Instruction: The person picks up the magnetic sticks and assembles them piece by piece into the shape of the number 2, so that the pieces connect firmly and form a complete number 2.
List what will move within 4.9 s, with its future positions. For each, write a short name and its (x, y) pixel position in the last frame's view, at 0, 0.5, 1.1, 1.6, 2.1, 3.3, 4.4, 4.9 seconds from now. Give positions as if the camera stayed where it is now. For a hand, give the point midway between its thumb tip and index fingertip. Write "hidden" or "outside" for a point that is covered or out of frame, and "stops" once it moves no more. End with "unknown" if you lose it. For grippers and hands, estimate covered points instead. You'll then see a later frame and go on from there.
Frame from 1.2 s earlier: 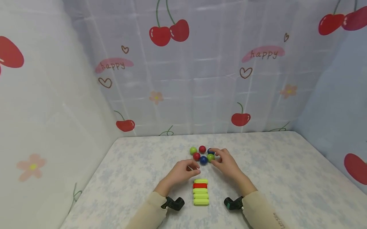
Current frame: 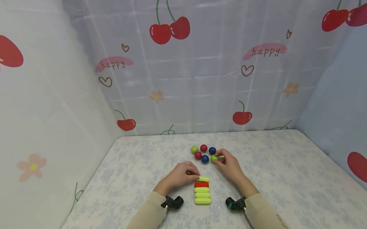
green magnetic ball: (214, 159) (215, 159) (215, 165) stops
green magnetic ball: (194, 149) (194, 149) (194, 149) (194, 149) (194, 149) (194, 149) (192, 149) (188, 155)
yellow magnetic stick: (203, 179) (203, 170) (202, 167) (203, 167) stops
left hand: (201, 178) (202, 172) (201, 168) (201, 167) (201, 167) (195, 158) (194, 149) (191, 155)
right hand: (216, 159) (216, 158) (216, 165) stops

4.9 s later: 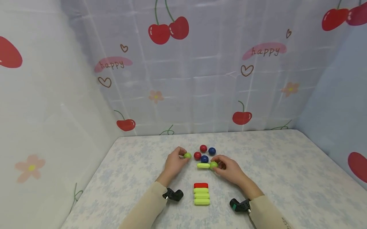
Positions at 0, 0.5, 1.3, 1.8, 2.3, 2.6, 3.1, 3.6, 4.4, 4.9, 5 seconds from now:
green magnetic ball: (188, 156) (191, 165) stops
red magnetic stick: (201, 186) (201, 186) (201, 186) (201, 186) (201, 186) (200, 185) (202, 184) (203, 183) (206, 175) (212, 173) (212, 173)
left hand: (190, 156) (194, 164) stops
right hand: (213, 165) (213, 165) (213, 164) (214, 158) (204, 177) (203, 181) (204, 182) (205, 183) (209, 176) (214, 173) (215, 174)

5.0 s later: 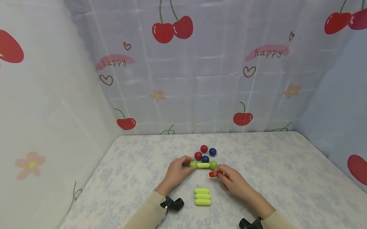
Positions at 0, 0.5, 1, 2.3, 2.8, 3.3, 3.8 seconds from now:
right hand: (217, 174) (217, 171) (216, 173) (216, 174) (216, 173) (218, 170) (221, 156)

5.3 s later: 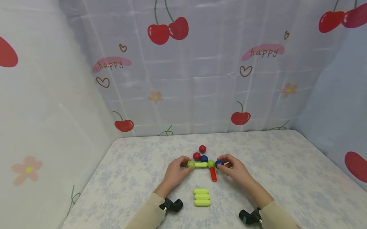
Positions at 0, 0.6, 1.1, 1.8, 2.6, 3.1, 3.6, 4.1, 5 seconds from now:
blue magnetic ball: (219, 164) (218, 176) (216, 180) (216, 183) (215, 182) (216, 182) (216, 182) (215, 182) (215, 179)
left hand: (194, 164) (194, 164) (194, 164) (199, 160) (208, 161) (208, 161) (202, 154) (203, 172) (203, 186)
right hand: (219, 162) (217, 175) (215, 179) stops

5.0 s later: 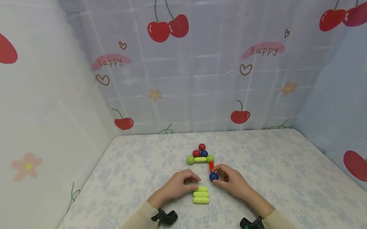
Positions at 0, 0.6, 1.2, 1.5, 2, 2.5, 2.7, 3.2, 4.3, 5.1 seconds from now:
yellow magnetic stick: (201, 189) (199, 186) (198, 183) (197, 180) (200, 171) (201, 175) (203, 176) stops
left hand: (201, 184) (200, 185) (199, 183) (198, 180) (201, 172) (203, 175) (203, 176) (203, 177) (202, 173) (194, 148)

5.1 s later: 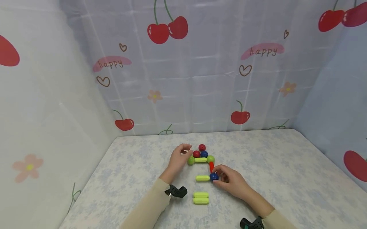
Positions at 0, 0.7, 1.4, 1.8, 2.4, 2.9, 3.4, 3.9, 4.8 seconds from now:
red magnetic ball: (196, 154) (197, 153) (194, 150) (183, 149) (190, 169) (192, 177) (192, 177) (192, 176) (192, 172)
left hand: (194, 149) (200, 151) (195, 147) (184, 145) (193, 167) (194, 176) (192, 173) (203, 190) (200, 192)

